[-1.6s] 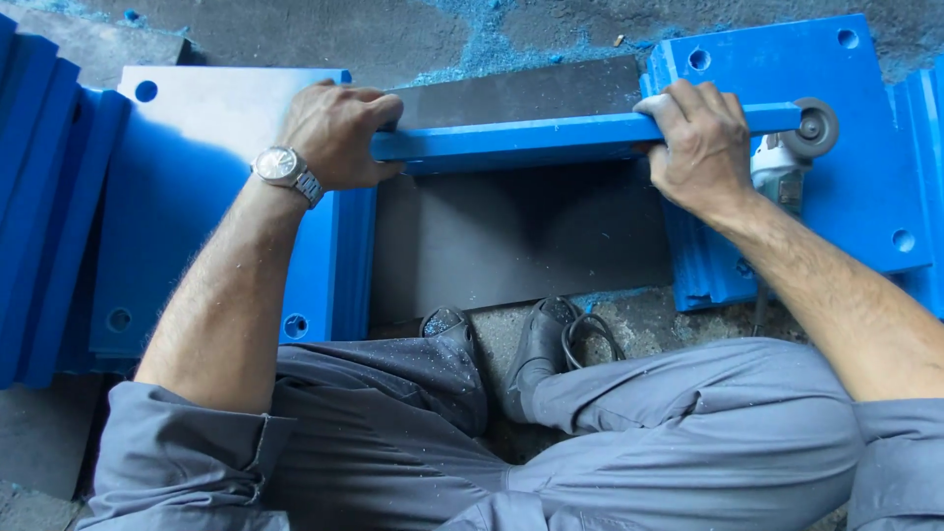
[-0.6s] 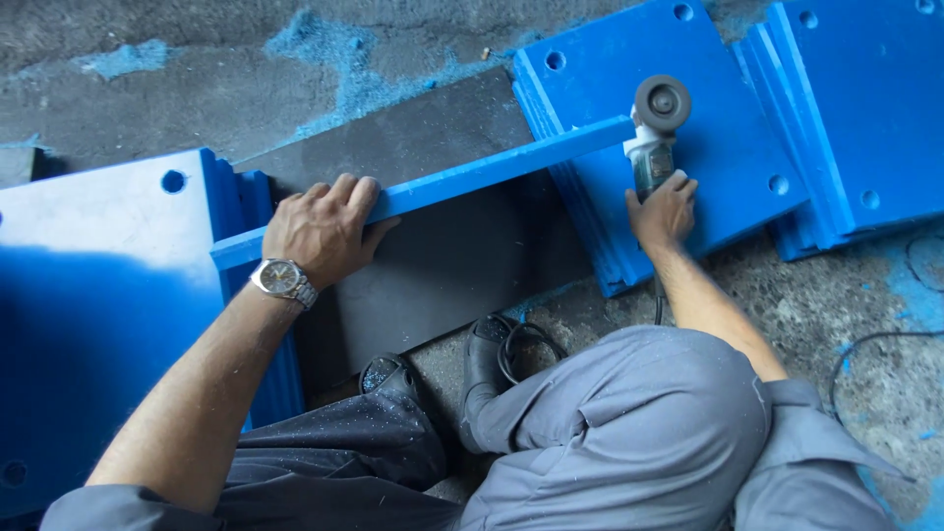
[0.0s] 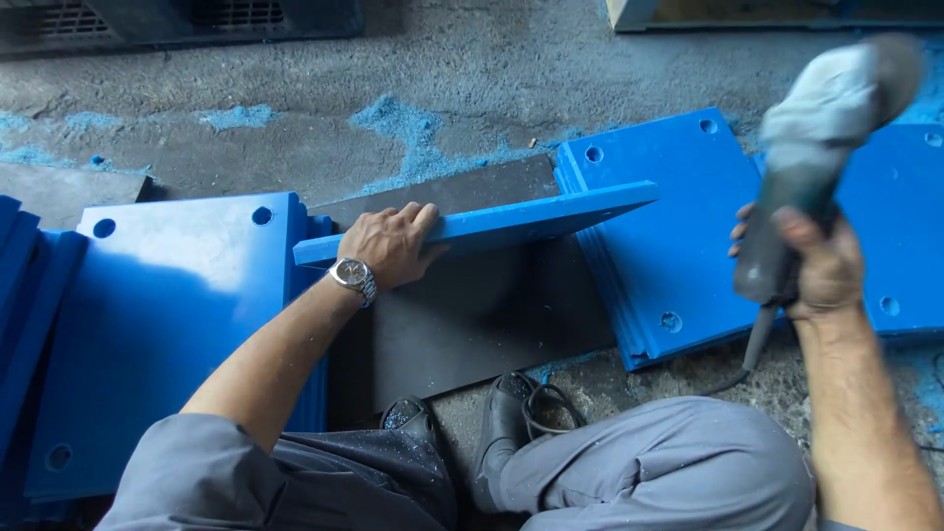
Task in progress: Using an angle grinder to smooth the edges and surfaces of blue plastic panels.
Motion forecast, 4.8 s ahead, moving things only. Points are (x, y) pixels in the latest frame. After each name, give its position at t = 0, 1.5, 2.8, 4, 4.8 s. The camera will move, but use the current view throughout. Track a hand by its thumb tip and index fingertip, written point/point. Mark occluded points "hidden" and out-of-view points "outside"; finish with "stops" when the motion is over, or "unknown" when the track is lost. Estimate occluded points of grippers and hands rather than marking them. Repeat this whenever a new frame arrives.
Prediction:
blue plastic panel: (479, 227) (484, 233) (477, 236) (484, 211) (495, 213)
angle grinder: (804, 170) (596, 305) (603, 312) (546, 286) (402, 305)
left hand: (442, 247)/(425, 217) (430, 264)/(431, 230) (431, 263)/(425, 235) (360, 255)/(323, 230) (344, 251)/(333, 221)
right hand: (780, 221)/(770, 190) (571, 343)/(581, 317) (584, 343)/(589, 319) (515, 312)/(528, 292) (362, 345)/(389, 314)

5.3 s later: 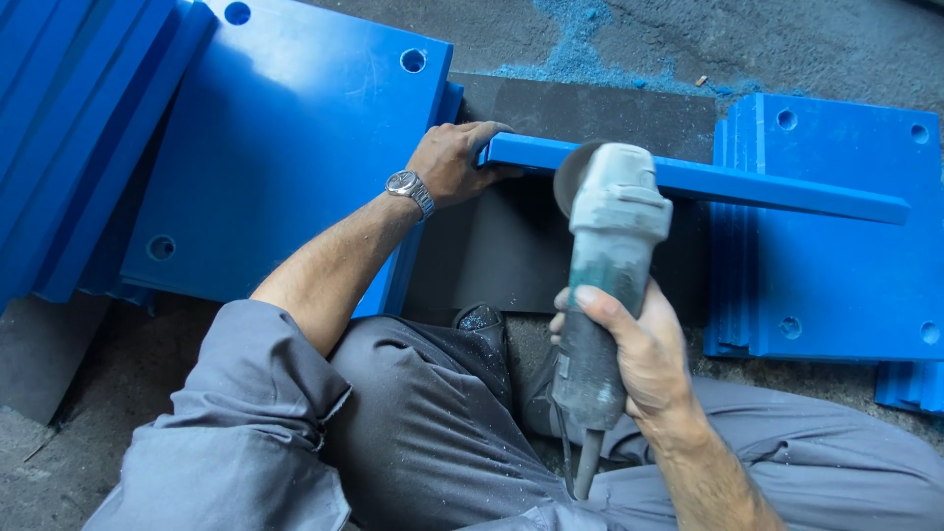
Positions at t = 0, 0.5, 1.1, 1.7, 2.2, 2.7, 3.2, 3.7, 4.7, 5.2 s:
blue plastic panel: (693, 180) (704, 182) (638, 180) (660, 178) (675, 162) (664, 169) (668, 164) (678, 164) (610, 110) (564, 109)
angle grinder: (611, 273) (720, 286) (881, 304) outside outside outside outside outside stops
left hand: (504, 172)/(509, 135) (506, 172)/(509, 138) (508, 178)/(513, 145) (510, 173)/(511, 131) (557, 144)/(571, 95) (592, 178)/(593, 133) (592, 169)/(583, 126) (603, 173)/(598, 125) (730, 150)/(746, 80) (715, 146)/(733, 82)
right hand: (587, 294)/(586, 269) (642, 286)/(623, 278) (702, 300)/(682, 283) outside/(921, 303) (842, 307)/(940, 299) (799, 321)/(876, 297) (798, 320)/(860, 289) (914, 227)/(879, 225) outside/(815, 90) (782, 158)/(756, 143)

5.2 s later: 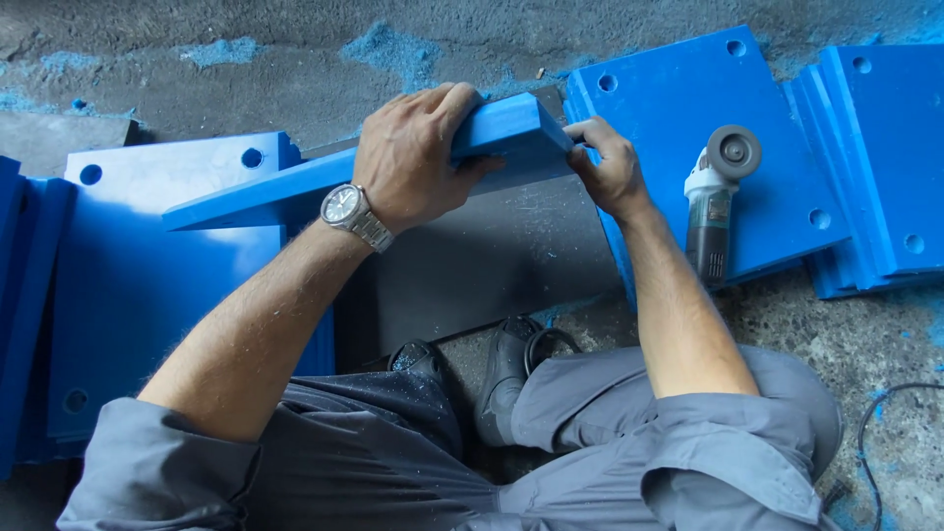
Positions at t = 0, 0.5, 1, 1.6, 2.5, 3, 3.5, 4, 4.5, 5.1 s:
blue plastic panel: (347, 177) (347, 181) (509, 123) (486, 163) (502, 175) (506, 191) (483, 185) (480, 174) (474, 181) (477, 184)
angle grinder: (714, 204) (714, 204) (714, 204) (714, 204) (714, 204) (731, 185) (840, 165) outside (789, 295) (781, 295)
left hand: (493, 163)/(470, 106) (496, 170)/(479, 107) (385, 173)/(343, 125) (372, 187)/(341, 158) (461, 204)/(425, 176) (447, 223)/(435, 191) (439, 215)/(420, 175) (434, 202)/(409, 151) (431, 211)/(412, 160) (435, 212)/(422, 159)
right hand: (568, 147)/(561, 132) (519, 177)/(547, 138) (513, 126)/(526, 92) (507, 165)/(492, 135) (816, 176)/(841, 169) (678, 226)/(737, 222) (794, 208)/(791, 182) (864, 276)/(795, 229) (709, 336)/(722, 279) (707, 333)/(715, 277)

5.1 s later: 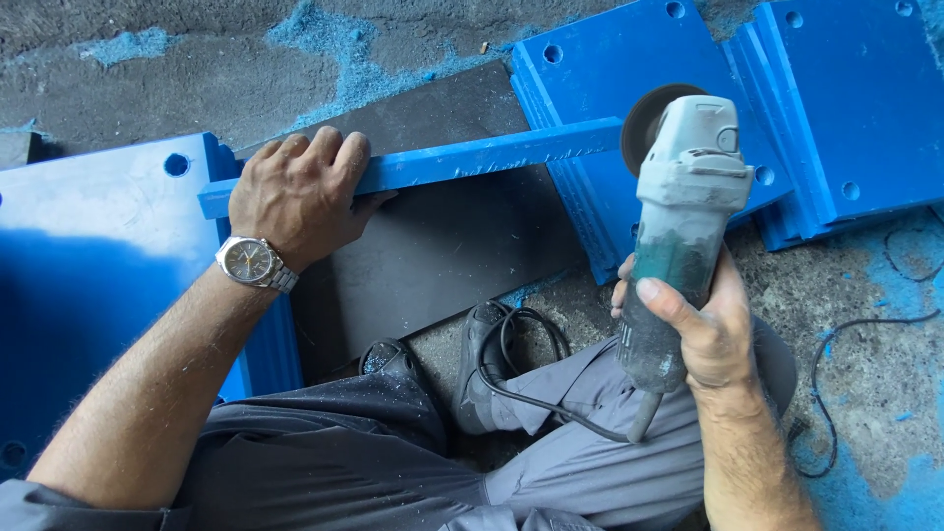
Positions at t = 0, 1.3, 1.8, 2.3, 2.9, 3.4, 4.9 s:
blue plastic panel: (416, 167) (435, 166) (403, 160) (408, 160) (452, 164) (459, 156) (415, 164)
angle grinder: (680, 233) (578, 263) (587, 253) (590, 250) (672, 248) (593, 250) (458, 274)
left hand: (377, 200)/(355, 145) (383, 188)/(371, 144) (362, 192)/(312, 138) (351, 194)/(302, 138) (356, 210)/(304, 166) (332, 206)/(277, 158) (323, 196)/(287, 163)
right hand: (646, 287)/(652, 233) (540, 329)/(557, 264) (550, 307)/(566, 260) (551, 299)/(569, 253) (641, 289)/(643, 249) (563, 305)/(568, 258) (409, 344)/(441, 280)

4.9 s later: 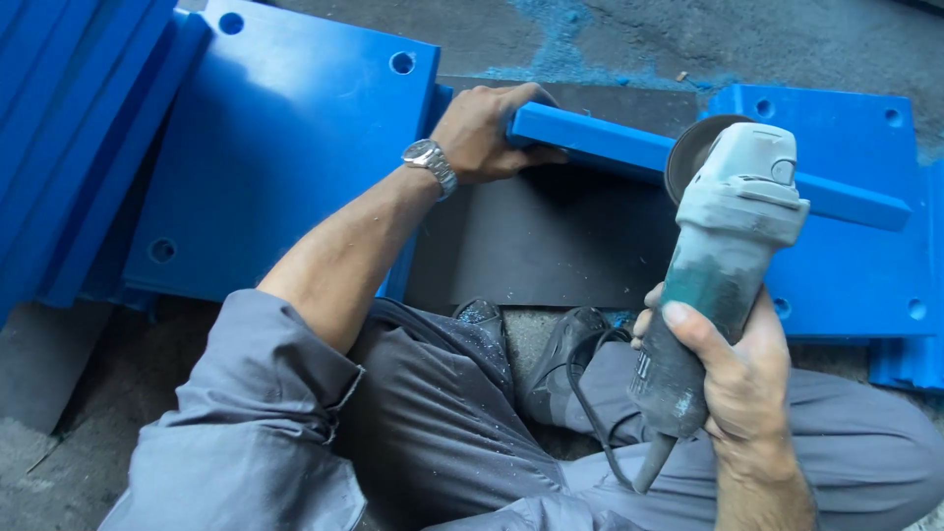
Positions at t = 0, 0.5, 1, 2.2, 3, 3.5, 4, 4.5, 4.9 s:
blue plastic panel: (661, 158) (632, 142) (740, 173) (656, 186) (676, 101) (669, 101) (674, 106) (677, 112) (667, 106)
angle grinder: (717, 268) (674, 273) (642, 267) (930, 380) (914, 215) (845, 236) (836, 232) (914, 232) (914, 232)
left hand: (556, 151)/(541, 110) (557, 152)/(540, 110) (549, 150)/(538, 109) (516, 165)/(522, 124) (601, 101)/(612, 39) (590, 96)/(613, 37) (596, 102)/(606, 47) (604, 103)/(610, 49) (603, 94)/(593, 47)
right hand: (672, 309)/(690, 268) (638, 317)/(658, 273) (615, 318)/(632, 269) (941, 402)/(882, 356) (838, 267)/(938, 225) (784, 288)/(851, 252) (779, 286)/(834, 249) (800, 223)/(832, 186) (789, 170)/(810, 154)

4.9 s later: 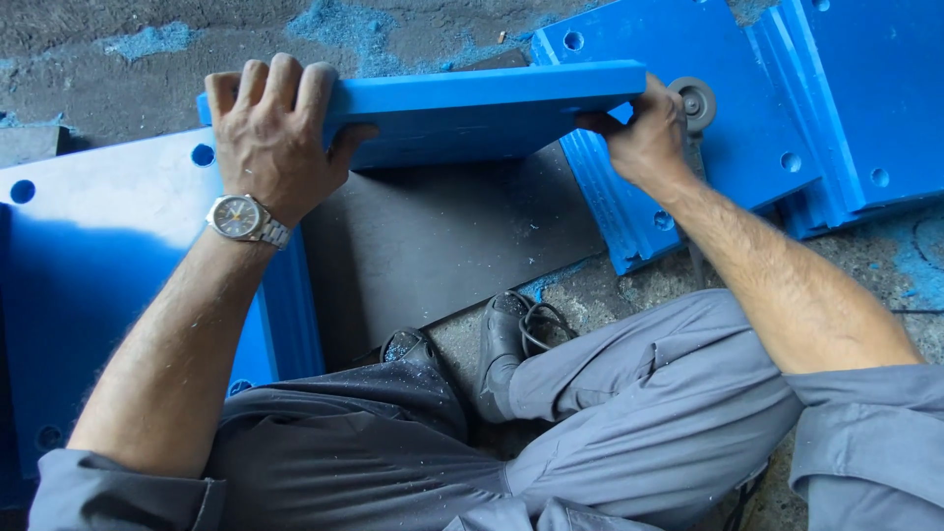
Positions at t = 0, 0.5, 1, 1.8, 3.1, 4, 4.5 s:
blue plastic panel: (428, 115) (256, 140) (349, 124) (449, 154) (439, 169) stops
angle grinder: (690, 148) (690, 148) (690, 148) (690, 148) (700, 156) (710, 187) (694, 195)
left hand: (360, 130)/(316, 98) (430, 156)/(388, 104) (368, 131)/(305, 80) (299, 207)/(278, 169) (400, 200)/(368, 172) (393, 205)/(365, 169) (394, 207)/(366, 173)
right hand: (575, 121)/(586, 98) (472, 161)/(473, 116) (495, 136)/(498, 113) (503, 145)/(478, 125) (675, 194)/(701, 187) (677, 213)/(677, 203) (667, 219)/(667, 212)

